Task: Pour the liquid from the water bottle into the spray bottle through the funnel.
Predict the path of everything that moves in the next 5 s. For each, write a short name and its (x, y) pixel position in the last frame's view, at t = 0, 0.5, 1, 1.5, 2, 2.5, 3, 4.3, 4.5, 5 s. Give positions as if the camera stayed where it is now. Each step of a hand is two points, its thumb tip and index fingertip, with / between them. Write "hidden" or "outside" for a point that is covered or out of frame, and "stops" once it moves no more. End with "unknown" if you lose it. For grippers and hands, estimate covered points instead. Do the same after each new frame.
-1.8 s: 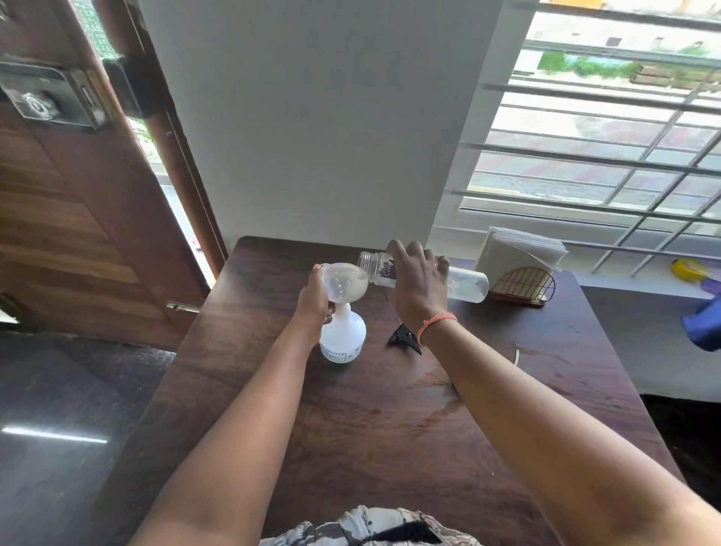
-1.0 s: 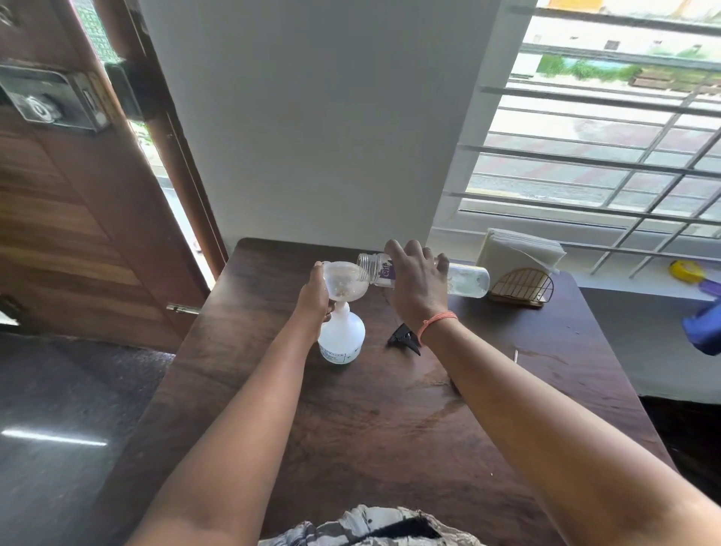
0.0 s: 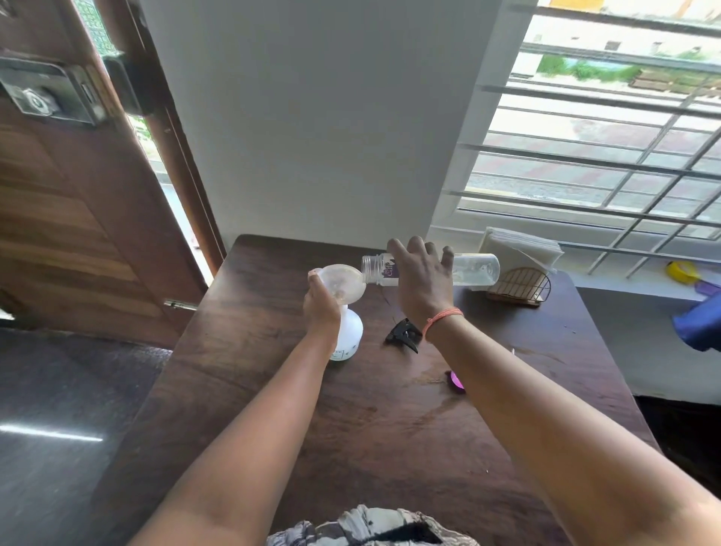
clear plastic water bottle: (431, 269) (432, 264) (430, 252) (419, 259) (420, 253) (414, 248) (404, 231) (404, 232) (417, 239) (416, 240)
right hand: (413, 277)/(393, 252) (413, 271)/(393, 246) (408, 256)/(390, 232) (400, 273)/(379, 250) (397, 274)/(382, 262) (394, 272)/(371, 248) (390, 253)/(369, 244) (394, 255)/(372, 246) (404, 263)/(379, 247) (404, 268)/(376, 243)

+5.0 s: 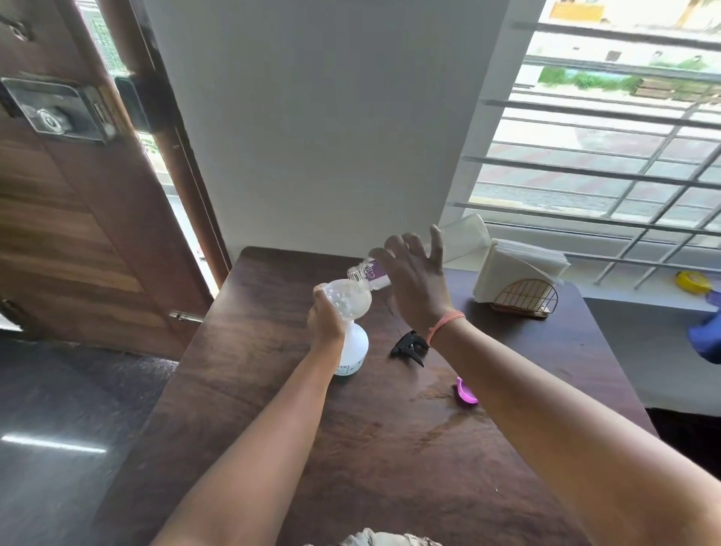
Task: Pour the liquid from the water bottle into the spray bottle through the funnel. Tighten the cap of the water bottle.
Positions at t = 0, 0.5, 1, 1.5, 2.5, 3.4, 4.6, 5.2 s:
clear plastic water bottle: (421, 253) (429, 277) (421, 339) stops
pink bottle cap: (467, 392) (467, 392) (467, 392) (467, 392) (467, 392) (467, 392) hidden (425, 403)
white plastic funnel: (348, 301) (346, 300) (347, 302) (346, 294) (352, 303) (345, 299) (287, 340) (297, 343)
left hand: (321, 286)/(342, 289) (318, 286)/(339, 292) (320, 287)/(342, 304) (320, 279)/(341, 294) (329, 281)/(343, 302) (324, 282)/(340, 295) (271, 348)/(292, 339) (292, 365)/(309, 370)
right hand: (409, 282)/(381, 257) (406, 299)/(389, 264) (403, 337)/(433, 314) (397, 367)/(419, 342) (423, 405)/(420, 377) (430, 398)/(431, 378) (447, 386)/(448, 372) (409, 405)/(421, 400)

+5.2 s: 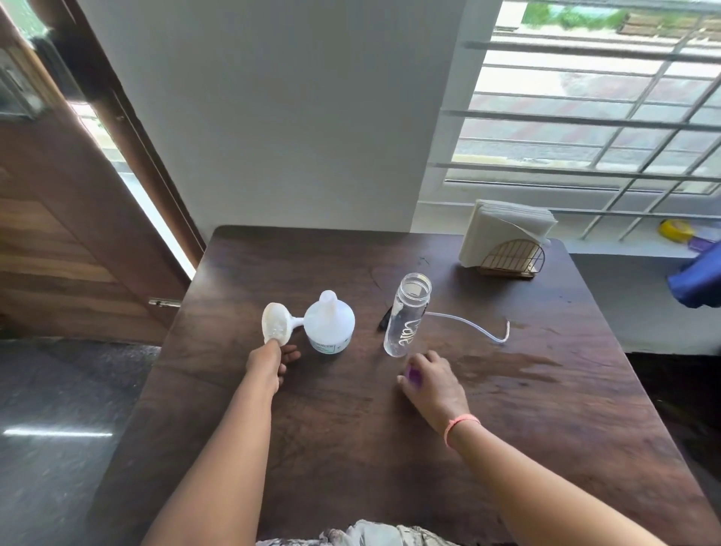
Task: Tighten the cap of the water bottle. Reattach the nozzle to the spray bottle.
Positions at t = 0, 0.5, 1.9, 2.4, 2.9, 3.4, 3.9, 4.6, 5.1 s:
clear plastic water bottle: (406, 317) (406, 317) (404, 325) (406, 325) (410, 324) (413, 327) (479, 322) (567, 321) (565, 323)
pink bottle cap: (415, 375) (339, 318) (412, 290) (418, 294) (422, 291) (428, 290) (480, 271) (591, 292) (595, 298)
black spray nozzle with tube: (386, 319) (386, 319) (386, 319) (386, 319) (386, 319) (386, 319) (386, 319) (396, 318) (405, 320)
left hand: (277, 347)/(295, 350) (268, 335)/(290, 354) (433, 310)/(426, 294) (438, 314)/(425, 293) (436, 316)/(430, 295) (437, 312)/(425, 286) (501, 291)/(485, 287) (415, 336)/(411, 305) (436, 295)/(414, 306)
right hand: (398, 377)/(411, 371) (321, 311)/(332, 306) (418, 257)/(435, 290) (408, 276)/(422, 288) (407, 304)/(415, 276) (405, 298)/(426, 281) (448, 344)/(463, 316) (527, 334)/(564, 320) (521, 379)/(550, 375)

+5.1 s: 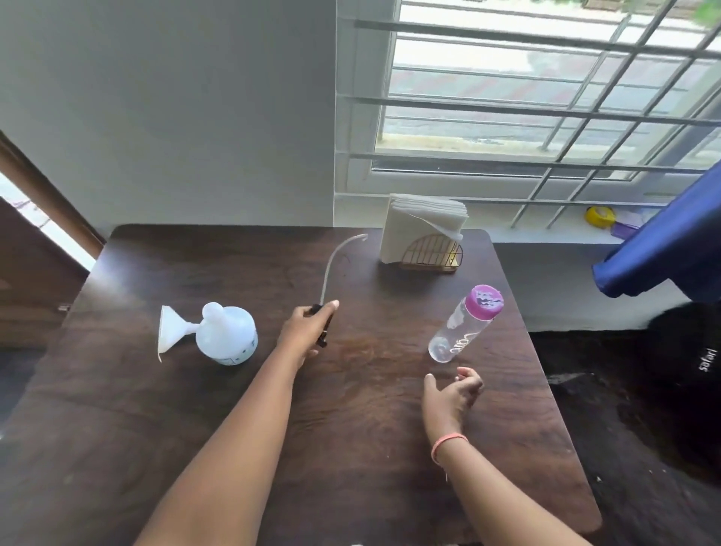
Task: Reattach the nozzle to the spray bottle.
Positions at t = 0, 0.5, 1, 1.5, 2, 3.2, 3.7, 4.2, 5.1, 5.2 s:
white spray bottle: (226, 334) (226, 334) (226, 334) (226, 334) (226, 334) (226, 334) (228, 339) (234, 344) (267, 335) (274, 331)
black spray nozzle with tube: (321, 322) (303, 313) (278, 245) (238, 226) (253, 220) (169, 267) (186, 307) (188, 303) (231, 307) (241, 305)
left hand: (337, 300)/(321, 311) (290, 298)/(322, 308) (240, 279)/(270, 299) (186, 275)/(172, 229) (190, 273)/(192, 270) (225, 326)/(224, 306) (226, 325)/(225, 311) (229, 326)/(226, 321) (289, 353)/(248, 314) (294, 356)/(255, 315)
right hand: (428, 380)/(456, 375) (324, 306)/(336, 310) (300, 228)/(306, 230) (286, 201)/(285, 185) (295, 201)/(297, 178) (194, 263)/(197, 244) (208, 307)/(205, 300) (217, 306)/(220, 296) (253, 303)/(257, 288) (263, 302)/(270, 290)

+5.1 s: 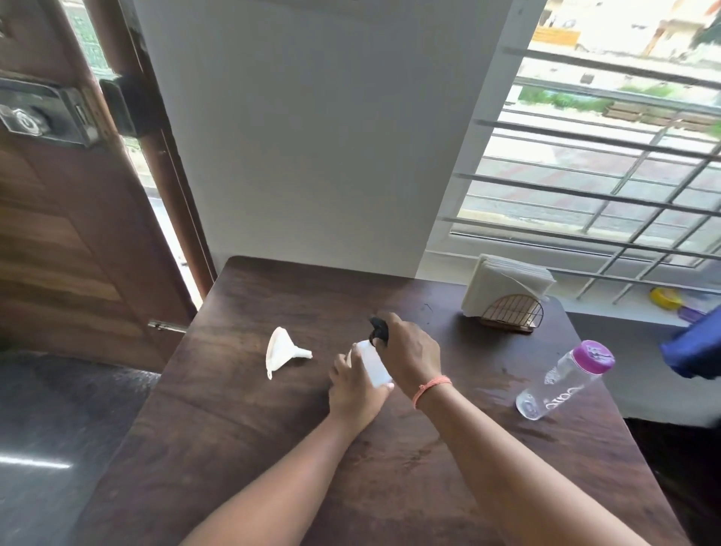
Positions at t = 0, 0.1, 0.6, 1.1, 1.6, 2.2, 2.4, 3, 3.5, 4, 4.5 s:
white spray bottle: (371, 366) (377, 364) (379, 373) (397, 371) (405, 385) (404, 390) (405, 392) (416, 390) (418, 395) stops
black spray nozzle with tube: (380, 330) (389, 329) (391, 334) (412, 335) (413, 343) (414, 352) (413, 352) (427, 355) (426, 357) stops
left hand: (394, 386)/(356, 344) (399, 389)/(361, 346) (389, 377)/(385, 342) (401, 375)/(380, 333) (411, 364)/(403, 355) (417, 391)/(416, 363) (421, 389)/(409, 363) (427, 394)/(407, 347) (428, 396)/(407, 367) (437, 400)/(433, 375) (436, 396)/(428, 362)
right hand: (380, 332)/(381, 319) (388, 332)/(392, 322) (390, 335)/(395, 331) (408, 338)/(416, 338) (408, 349)/(418, 340) (416, 360)/(418, 347) (420, 357)/(419, 349) (425, 367)/(427, 350) (424, 362)/(430, 355) (423, 368)/(431, 354) (420, 368)/(423, 354)

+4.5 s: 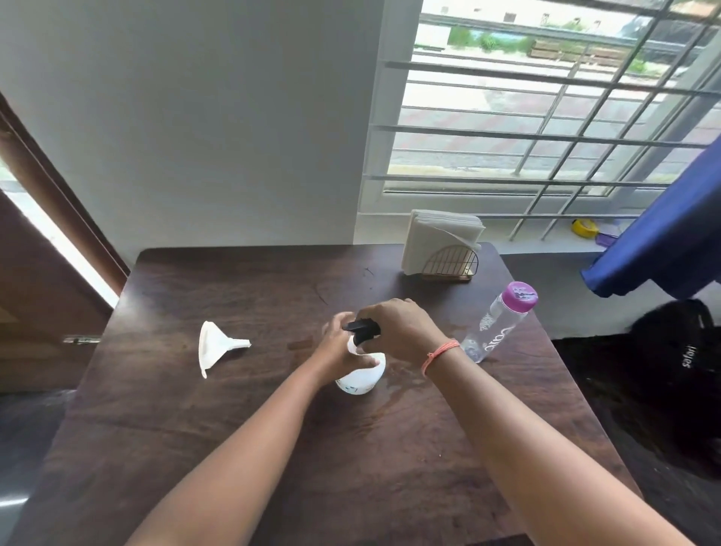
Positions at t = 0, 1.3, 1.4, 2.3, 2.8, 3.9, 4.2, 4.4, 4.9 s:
clear plastic water bottle: (496, 325) (496, 325) (496, 325) (496, 325) (496, 325) (496, 325) (496, 325) (496, 325) (450, 293)
pink bottle cap: (519, 296) (519, 296) (519, 296) (519, 296) (519, 296) (519, 296) (519, 296) (519, 296) (467, 265)
white spray bottle: (360, 368) (354, 317) (353, 314) (340, 314) (333, 304) (328, 316) (345, 312) (356, 322) (319, 302)
black spray nozzle with tube: (364, 330) (300, 252) (303, 243) (282, 242) (262, 245) (288, 244) (326, 252) (346, 270) (308, 251)
left hand: (380, 362)/(369, 329) (316, 267)/(308, 266) (311, 259)/(310, 257) (299, 235)/(307, 227) (292, 244)/(288, 225) (326, 281)/(324, 284) (348, 282)/(342, 282) (361, 296)/(353, 291) (322, 277)/(318, 269)
right hand: (357, 339)/(359, 324) (349, 336)/(363, 297) (350, 327)/(361, 295) (356, 286)/(320, 315) (347, 284)/(354, 286) (348, 301)/(307, 323) (409, 337)/(424, 356) (454, 344)/(493, 367) (429, 301)/(451, 301)

